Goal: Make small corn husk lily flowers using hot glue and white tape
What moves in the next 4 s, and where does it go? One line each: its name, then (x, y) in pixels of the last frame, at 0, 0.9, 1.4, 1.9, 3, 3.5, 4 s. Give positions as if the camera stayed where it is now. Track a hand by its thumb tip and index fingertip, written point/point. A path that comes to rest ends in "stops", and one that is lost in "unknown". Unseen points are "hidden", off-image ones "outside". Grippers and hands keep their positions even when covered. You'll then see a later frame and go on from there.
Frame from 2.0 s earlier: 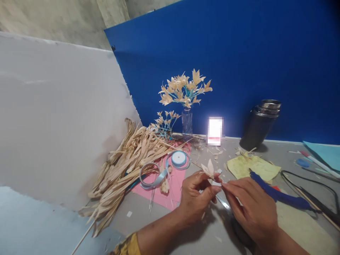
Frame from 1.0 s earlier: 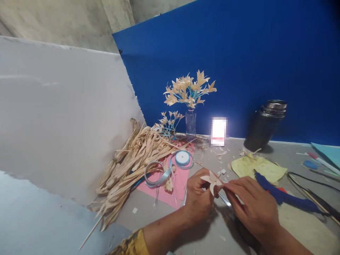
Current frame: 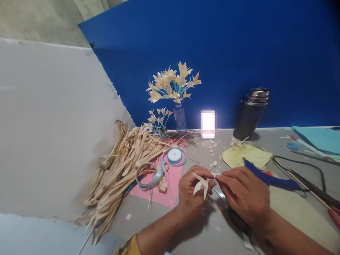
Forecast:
corn husk lily flower on thin wire stem: (203, 184) (201, 168) (199, 166) (202, 168) (203, 167) (208, 176) (209, 178)
left hand: (215, 181)/(212, 179) (207, 172)/(206, 173) (206, 169)/(204, 172) (209, 170)/(208, 174) (208, 171)/(210, 175) (213, 179)/(214, 191) (216, 182)/(214, 188)
right hand: (220, 179)/(216, 179) (222, 184)/(210, 176) (223, 186)/(209, 177) (219, 184)/(211, 182) (217, 181)/(212, 181) (218, 183)/(218, 195) (217, 184)/(220, 199)

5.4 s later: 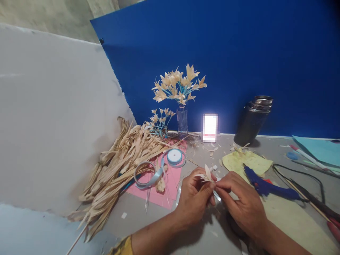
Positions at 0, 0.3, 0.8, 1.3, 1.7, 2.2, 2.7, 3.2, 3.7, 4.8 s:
corn husk lily flower on thin wire stem: (207, 176) (208, 174) (205, 173) (191, 165) (201, 175) (208, 181) (196, 171) (199, 173) (194, 170) (191, 169)
left hand: (220, 181)/(214, 183) (220, 181)/(214, 180) (215, 178)/(212, 180) (200, 165)/(200, 166) (205, 177)/(205, 182) (209, 183)/(205, 184) (205, 176)/(202, 177) (209, 177)/(203, 180) (207, 172)/(200, 179) (203, 173)/(196, 177)
right hand: (216, 184)/(214, 190) (217, 185)/(215, 191) (216, 183)/(214, 190) (217, 180)/(213, 187) (223, 178)/(220, 182) (221, 175)/(220, 178) (216, 183)/(215, 189) (212, 186)/(212, 193) (208, 191)/(207, 197) (211, 190)/(209, 194)

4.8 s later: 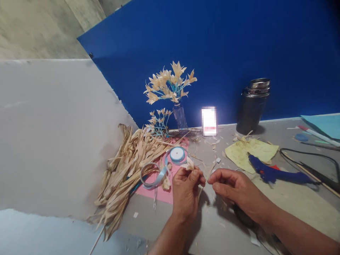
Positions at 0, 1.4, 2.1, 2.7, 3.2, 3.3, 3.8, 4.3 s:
left hand: (200, 168)/(196, 172) (196, 173)/(200, 174) (195, 172)/(199, 174) (197, 174)/(203, 176) stops
right hand: (210, 184)/(210, 187) (213, 187)/(213, 193) (212, 188)/(212, 195) stops

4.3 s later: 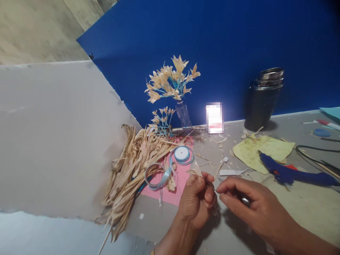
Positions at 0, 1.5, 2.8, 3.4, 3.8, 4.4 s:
corn husk lily flower on thin wire stem: (197, 171) (205, 173) (209, 176) (209, 185) (209, 181) (208, 187)
left hand: (202, 178)/(208, 178) (214, 184)/(211, 183) (221, 192)/(220, 183) (218, 190)/(213, 196) (216, 186)/(216, 194) (216, 191)/(212, 174)
right hand: (221, 193)/(218, 200) (220, 189)/(219, 197) (223, 186)/(227, 198) (218, 190)/(223, 204) (217, 190)/(224, 206) (220, 188)/(225, 206)

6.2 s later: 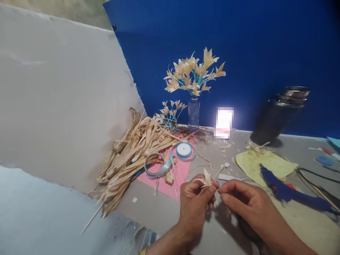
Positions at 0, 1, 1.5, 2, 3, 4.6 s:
corn husk lily flower on thin wire stem: (207, 181) (211, 182) (216, 184) (213, 175) (230, 161) (244, 146)
left hand: (219, 185)/(218, 191) (223, 189)/(222, 200) (222, 191)/(221, 204) (220, 184)/(219, 196) (236, 167)/(229, 181) (233, 172)/(232, 172)
right hand: (219, 193)/(221, 203) (217, 193)/(220, 206) (217, 197)/(220, 200) (217, 198)/(222, 204) (229, 172)/(224, 178) (240, 161)/(234, 164)

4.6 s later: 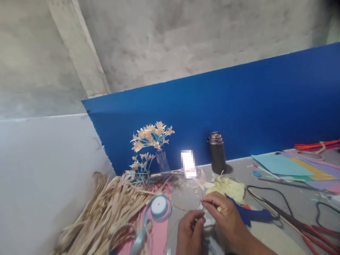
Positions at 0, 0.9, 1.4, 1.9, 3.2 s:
corn husk lily flower on thin wire stem: (202, 183) (185, 214) (186, 191) (193, 210) (236, 132)
left hand: (205, 215)/(206, 215) (196, 212)/(201, 213) (194, 212)/(197, 208) unknown
right hand: (204, 200)/(202, 205) (201, 218)/(201, 225) (201, 222)/(201, 231) (202, 219)/(202, 229) (240, 171)/(238, 172)

